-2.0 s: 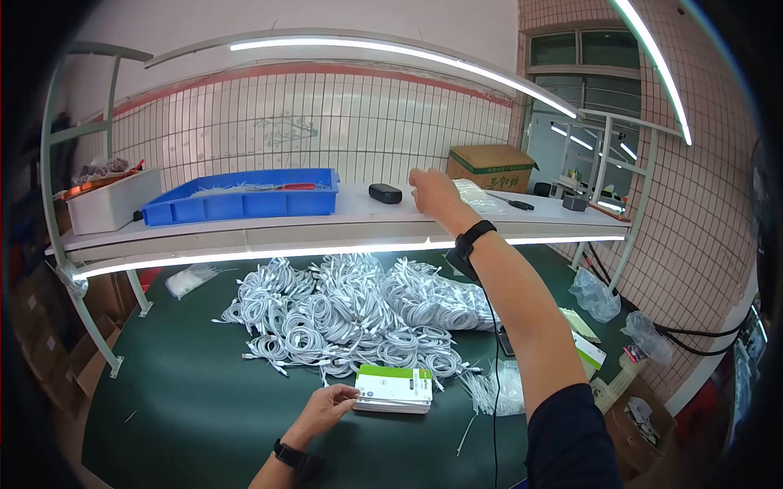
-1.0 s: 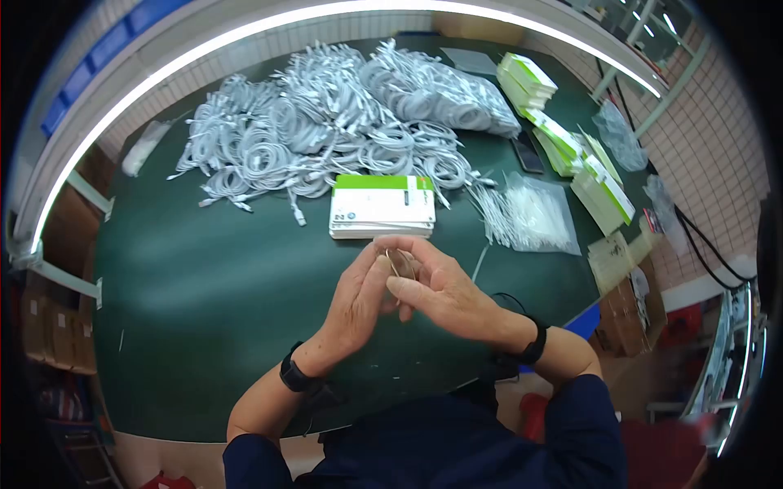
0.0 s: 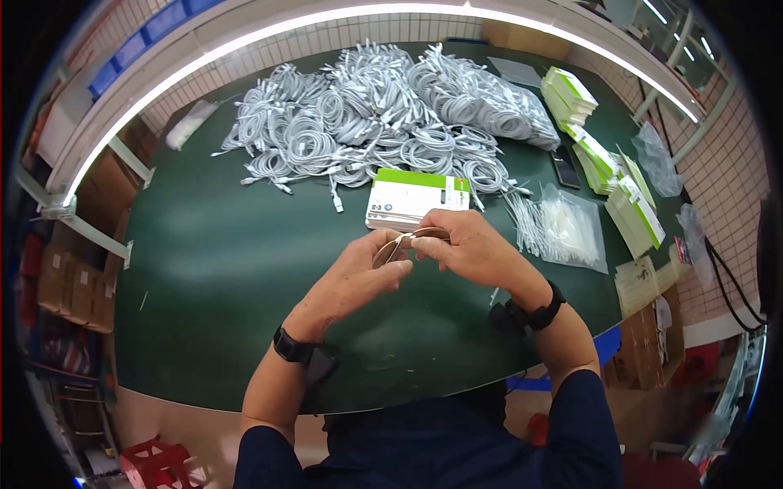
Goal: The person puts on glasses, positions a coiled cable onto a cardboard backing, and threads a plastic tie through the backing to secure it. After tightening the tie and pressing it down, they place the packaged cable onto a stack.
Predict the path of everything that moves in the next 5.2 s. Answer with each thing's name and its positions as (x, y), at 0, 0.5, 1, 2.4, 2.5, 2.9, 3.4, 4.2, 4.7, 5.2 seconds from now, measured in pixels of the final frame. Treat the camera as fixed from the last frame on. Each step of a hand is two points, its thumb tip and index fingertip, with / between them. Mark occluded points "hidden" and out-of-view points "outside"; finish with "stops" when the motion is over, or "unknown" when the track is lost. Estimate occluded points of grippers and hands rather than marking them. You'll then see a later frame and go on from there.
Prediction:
metal-framed eyeglasses: (407, 240) (407, 221) (396, 228) (390, 288) (398, 309) (459, 427) hidden hidden hidden hidden
left hand: (405, 257)/(411, 248) (388, 235)/(384, 224) (349, 202)/(345, 201) (299, 282)/(310, 275) (268, 407)/(297, 343) unknown
right hand: (417, 244)/(418, 241) (416, 221)/(421, 220) (422, 228)/(433, 224) (502, 222)/(474, 246) (544, 256)/(517, 272) (685, 451)/(691, 430) (652, 478)/(686, 477) unknown

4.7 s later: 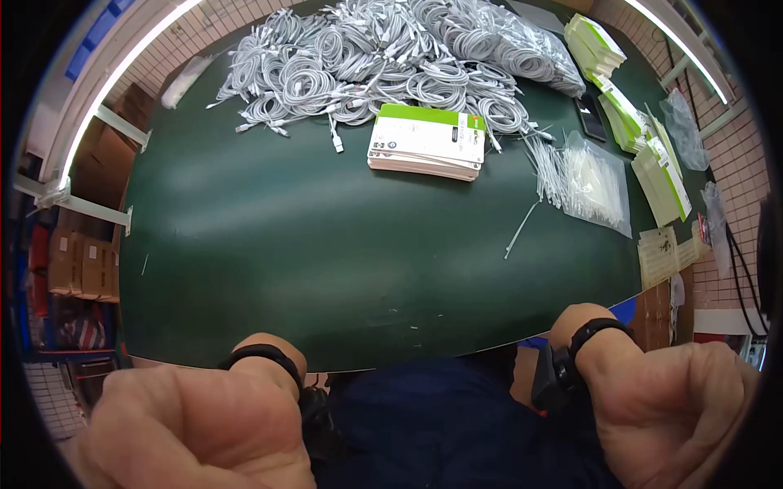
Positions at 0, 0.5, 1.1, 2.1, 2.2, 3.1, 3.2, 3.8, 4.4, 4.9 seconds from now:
stack of green and white backing cards: (427, 144) (427, 144) (427, 144) (427, 144) (427, 144) (427, 144) (427, 144) (427, 144) (442, 157) (423, 158)
green and white backing card: (427, 134) (427, 134) (427, 134) (427, 134) (427, 134) (427, 134) (427, 134) (427, 134) (444, 149) (422, 151)
pile of coiled white cables: (345, 67) (345, 67) (345, 67) (348, 79) (349, 77) (352, 73) (354, 74) (357, 80) (364, 70) (356, 77)

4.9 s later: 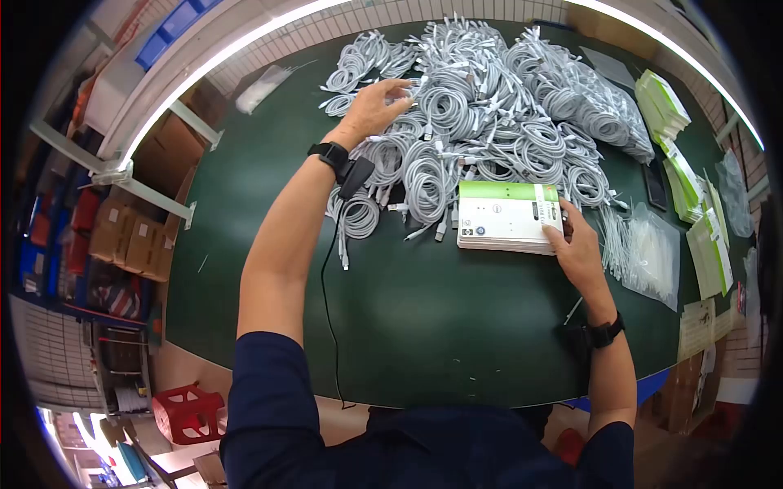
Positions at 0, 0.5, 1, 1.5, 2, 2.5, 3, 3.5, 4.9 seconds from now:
stack of green and white backing cards: (509, 219) (509, 218) (506, 219) (502, 218) (491, 209) stops
green and white backing card: (509, 211) (509, 209) (506, 210) (502, 209) (492, 203) stops
coiled white USB cable: (357, 214) (357, 214) (356, 220) (346, 225) (419, 206) (540, 205) (539, 211) (530, 227) (495, 244)
left hand: (410, 103)/(407, 85) (344, 194)/(325, 193) (336, 224)/(328, 218) (325, 221)/(320, 218) (402, 213)/(401, 185) (525, 231)/(549, 216) (526, 255)/(550, 243) (501, 263)/(528, 258) (482, 208)/(498, 218)
right hand: (547, 228)/(558, 201) (564, 220)/(567, 201) (543, 230)/(554, 207) (541, 232)/(549, 207) (565, 232)/(567, 211) (549, 235)/(524, 211) (572, 218)/(548, 202) (564, 217)/(543, 206) (528, 238)/(506, 227)

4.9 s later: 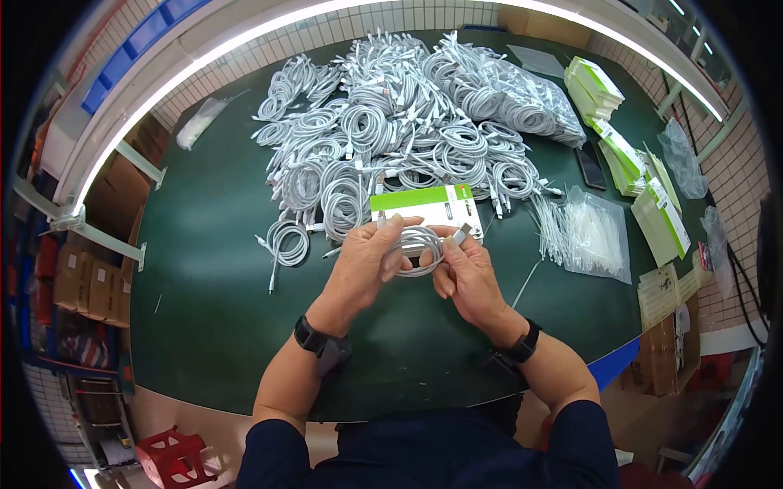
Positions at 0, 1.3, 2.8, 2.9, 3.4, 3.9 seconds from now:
coiled white USB cable: (415, 251) (417, 273) (438, 236) (443, 236) (434, 237) (426, 247)
left hand: (396, 218)/(417, 225) (412, 276)/(420, 264) (455, 282)/(467, 224) (454, 280)/(472, 233) (442, 271)/(449, 258) (428, 282)/(446, 274)
right hand: (448, 239)/(426, 232) (430, 287)/(425, 305) (469, 229)/(445, 235) (472, 231)/(455, 207) (465, 245)/(460, 199) (443, 266)/(436, 253)

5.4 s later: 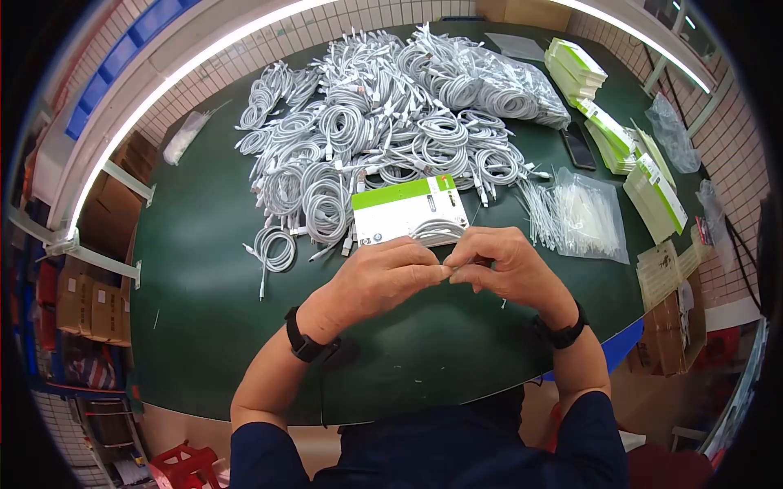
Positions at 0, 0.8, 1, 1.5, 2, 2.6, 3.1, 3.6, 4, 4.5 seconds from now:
green and white backing card: (407, 209) (407, 209) (425, 209) (417, 244) (422, 279) (394, 306) (398, 283) stops
coiled white USB cable: (439, 242) (482, 196) (486, 192) (495, 188) (428, 235) (415, 260) (404, 273) (398, 274) stops
left hand: (426, 280)/(447, 270) (418, 249)/(419, 185) (410, 235)/(415, 194) (404, 259)/(412, 246) (418, 289)/(422, 282) (387, 300)/(407, 301) (403, 308)/(414, 295) (402, 298)/(409, 284) (392, 279)/(392, 267) (391, 280)/(392, 269)
right hand: (455, 276)/(451, 268) (485, 222)/(485, 213) (489, 217)/(490, 208) (497, 224)/(501, 212) (428, 266)/(433, 257) (422, 294)/(420, 285) (421, 309)/(421, 297) (415, 309)/(410, 296) (408, 309)/(405, 295) (418, 307)/(407, 297)

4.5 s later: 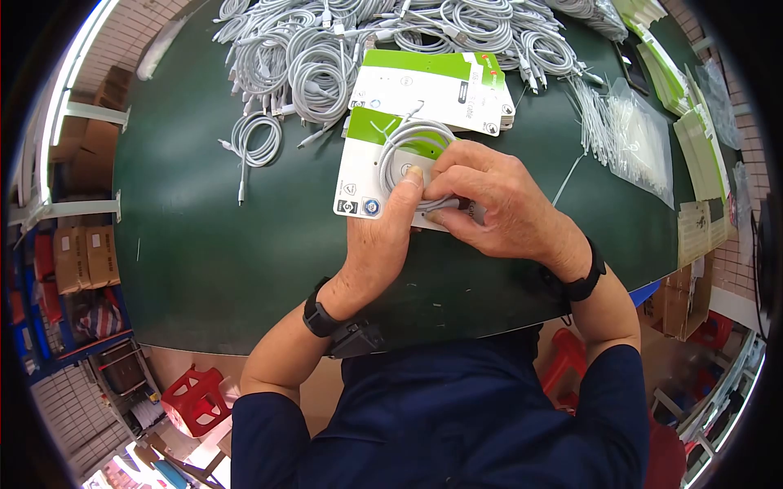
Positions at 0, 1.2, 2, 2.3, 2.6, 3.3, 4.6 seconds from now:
green and white backing card: (418, 175) (416, 178) (418, 175) (417, 163) (411, 156) (408, 158) (480, 300)
coiled white USB cable: (418, 165) (417, 167) (420, 168) (414, 154) (391, 146) (391, 149) (530, 331)
white plastic zip tie: (568, 178) (568, 178) (568, 178) (568, 178) (568, 178) (561, 176) (523, 147)
left hand: (412, 170)/(411, 155) (412, 171)/(406, 152) (413, 174)/(405, 150) (401, 164)/(392, 142) (382, 148)/(363, 120) (382, 154)/(367, 128) (442, 300)/(464, 285)
right hand: (447, 210)/(434, 196) (438, 217)/(433, 202) (442, 216)/(439, 205) (455, 216)/(449, 198) (555, 195)/(560, 169) (562, 182)/(570, 177) (533, 158)/(533, 151)

